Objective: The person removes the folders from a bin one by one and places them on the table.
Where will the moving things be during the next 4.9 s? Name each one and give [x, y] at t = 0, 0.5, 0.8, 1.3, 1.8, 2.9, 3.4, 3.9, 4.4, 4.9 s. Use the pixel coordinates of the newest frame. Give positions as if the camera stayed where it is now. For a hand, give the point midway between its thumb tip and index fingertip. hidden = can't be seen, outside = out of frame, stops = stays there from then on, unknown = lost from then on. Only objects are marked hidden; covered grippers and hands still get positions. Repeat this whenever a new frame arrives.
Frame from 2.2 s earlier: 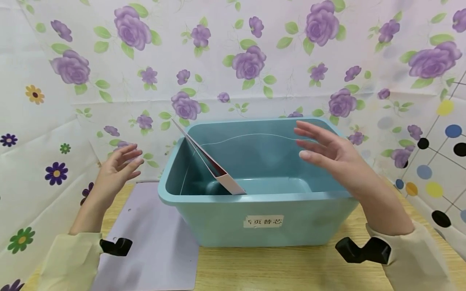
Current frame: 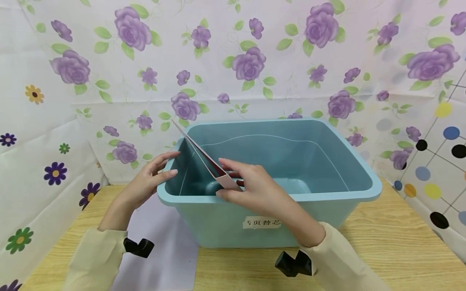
pink folder: [213, 171] [212, 166] [213, 164] [217, 161] [220, 158] [235, 151] [247, 144] [267, 136] [280, 128] [292, 119]
right hand: [215, 176] [219, 172] [229, 175] [233, 160] [236, 154] [263, 138] [281, 125] [308, 114] [330, 105] [347, 95]

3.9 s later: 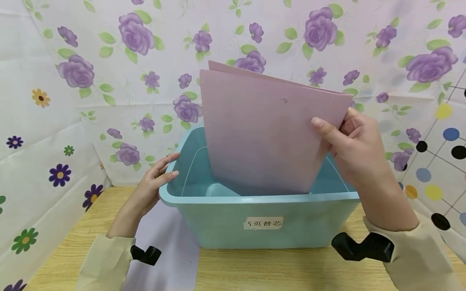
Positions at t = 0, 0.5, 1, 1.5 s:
pink folder: [267, 137] [280, 129] [291, 120] [302, 113]
right hand: [307, 115] [328, 106] [344, 97] [363, 89]

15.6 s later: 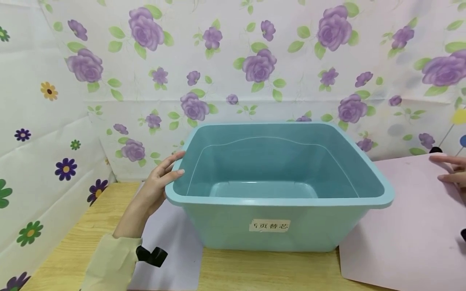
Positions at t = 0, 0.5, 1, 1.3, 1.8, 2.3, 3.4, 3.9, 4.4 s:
pink folder: [409, 225] [405, 230] [401, 234] [395, 235] [390, 237] [385, 239] stops

